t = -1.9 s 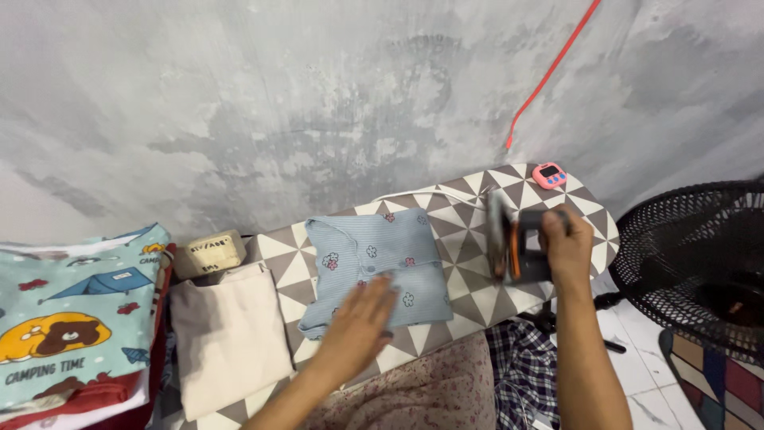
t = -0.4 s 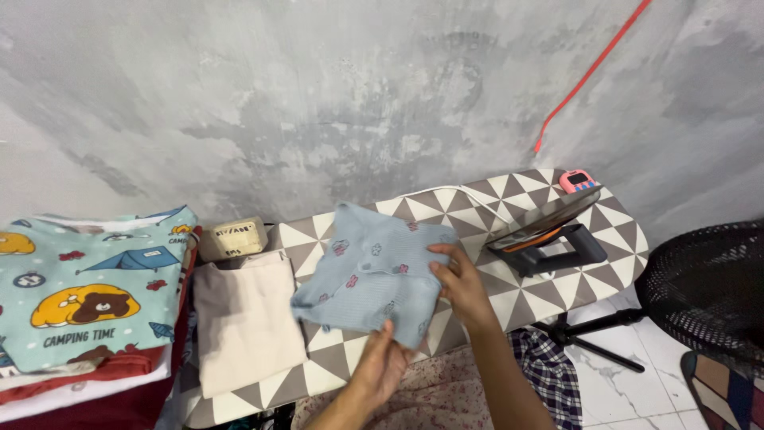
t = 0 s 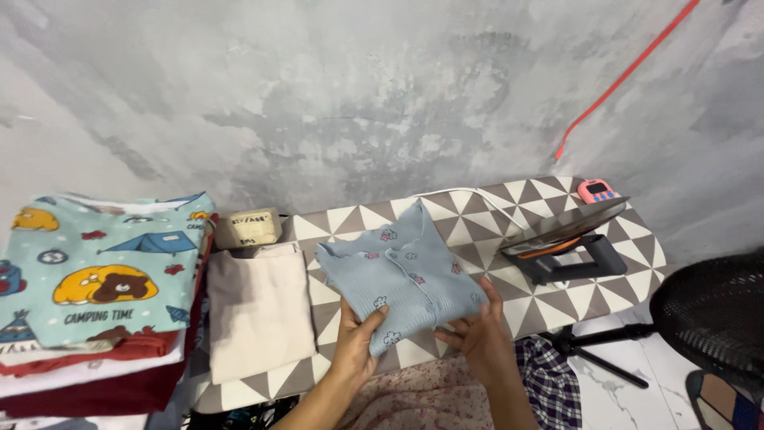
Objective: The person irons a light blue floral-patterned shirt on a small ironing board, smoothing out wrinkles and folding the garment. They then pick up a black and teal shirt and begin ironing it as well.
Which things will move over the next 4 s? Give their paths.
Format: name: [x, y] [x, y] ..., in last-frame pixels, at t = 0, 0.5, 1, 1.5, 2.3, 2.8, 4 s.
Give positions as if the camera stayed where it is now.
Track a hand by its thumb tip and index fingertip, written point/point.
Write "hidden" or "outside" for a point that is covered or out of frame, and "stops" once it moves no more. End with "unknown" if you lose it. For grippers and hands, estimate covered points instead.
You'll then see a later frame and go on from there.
light blue floral shirt: [400, 279] [357, 276] [70, 260] [81, 281] stops
left hand: [385, 311]/[364, 282] [327, 300]/[298, 240] outside [81, 300]/[16, 242] [302, 402]/[303, 395] [293, 395]/[289, 394] [277, 382]/[271, 381]
right hand: [485, 301]/[481, 277] [431, 277]/[418, 233] [178, 287]/[169, 237] [254, 284]/[250, 246] [312, 370]/[313, 352] [322, 360]/[326, 343] [332, 356]/[337, 340]

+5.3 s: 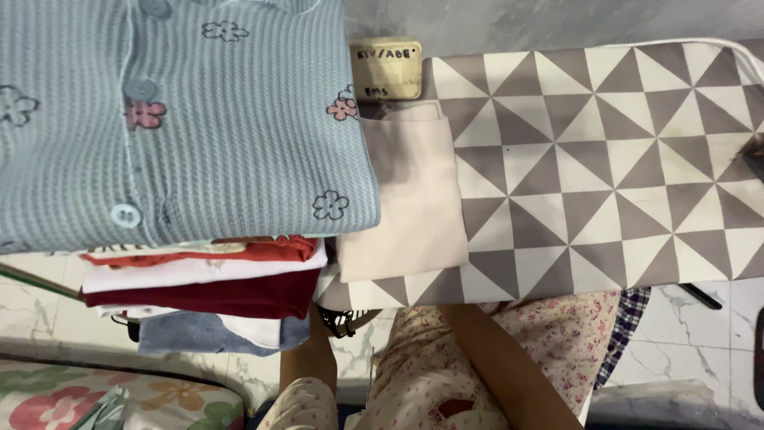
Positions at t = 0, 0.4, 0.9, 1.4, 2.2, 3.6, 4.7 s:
black and teal shirt: hidden hidden hidden [402, 343] [593, 273] [503, 190] [495, 211]
left hand: [331, 254]/[322, 252] [311, 264]/[301, 264] [366, 319]/[368, 311] [352, 330]/[355, 298] [433, 183]/[426, 143] [588, 269]/[626, 246] [582, 159]/[575, 151]
right hand: [394, 239]/[399, 224] [395, 243]/[399, 227] [367, 287]/[365, 269] [419, 365]/[403, 347] outside [651, 259]/[670, 260] [671, 247]/[685, 246]

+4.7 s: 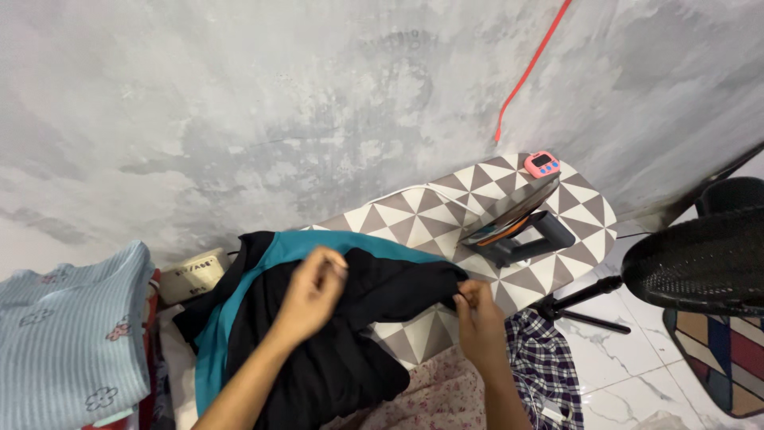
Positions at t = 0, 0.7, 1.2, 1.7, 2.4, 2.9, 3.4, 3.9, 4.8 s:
clothes iron: [519, 227] [519, 227] [519, 227] [519, 227] [519, 227] [519, 227] [519, 227] [519, 227] [441, 228]
black and teal shirt: [316, 328] [313, 327] [314, 325] [313, 326] [306, 332] [297, 308] [236, 284] [309, 318] [313, 304]
left hand: [347, 275]/[343, 271] [385, 284]/[384, 282] [391, 302]/[388, 303] [384, 284]/[382, 292] [351, 353]/[351, 312] [90, 341]/[68, 281] [124, 245]/[133, 220] [354, 264]/[349, 231] [345, 223]/[338, 202]
right hand: [456, 295]/[461, 291] [450, 323]/[451, 296] [448, 325]/[459, 286] [434, 323]/[448, 289] [498, 245]/[498, 233] [499, 160]/[508, 153] [466, 226]/[467, 217] [455, 315]/[455, 298] [419, 223]/[440, 211]

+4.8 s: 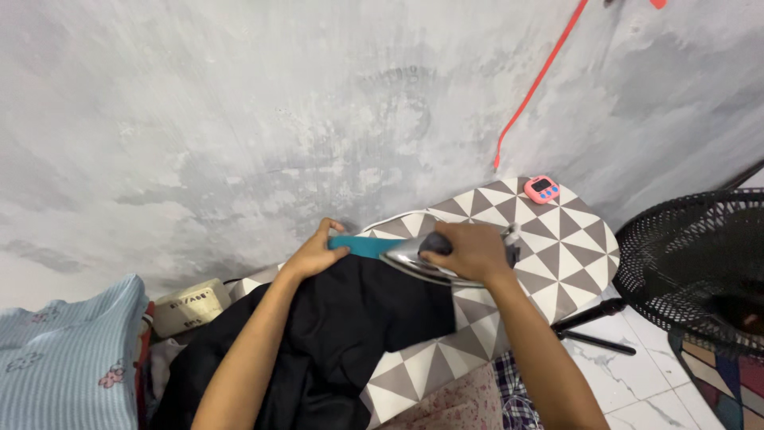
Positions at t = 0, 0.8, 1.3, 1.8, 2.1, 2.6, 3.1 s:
clothes iron: [444, 258] [403, 250] [420, 240] [441, 252] [441, 256] [418, 288] [393, 274]
black and teal shirt: [313, 334] [307, 341] [307, 339] [303, 336] [292, 338] [288, 336] [288, 346]
left hand: [346, 251]/[340, 229] [325, 246]/[322, 229] [322, 246]/[319, 227] [326, 244]/[320, 223] [379, 345]/[383, 302] [352, 361]/[360, 340] [354, 362]/[328, 302]
right hand: [422, 253]/[443, 241] [389, 248]/[403, 228] [403, 228]/[420, 208] [423, 238]/[439, 220] [420, 240]/[435, 219] [405, 282]/[416, 257] [389, 271]/[403, 249]

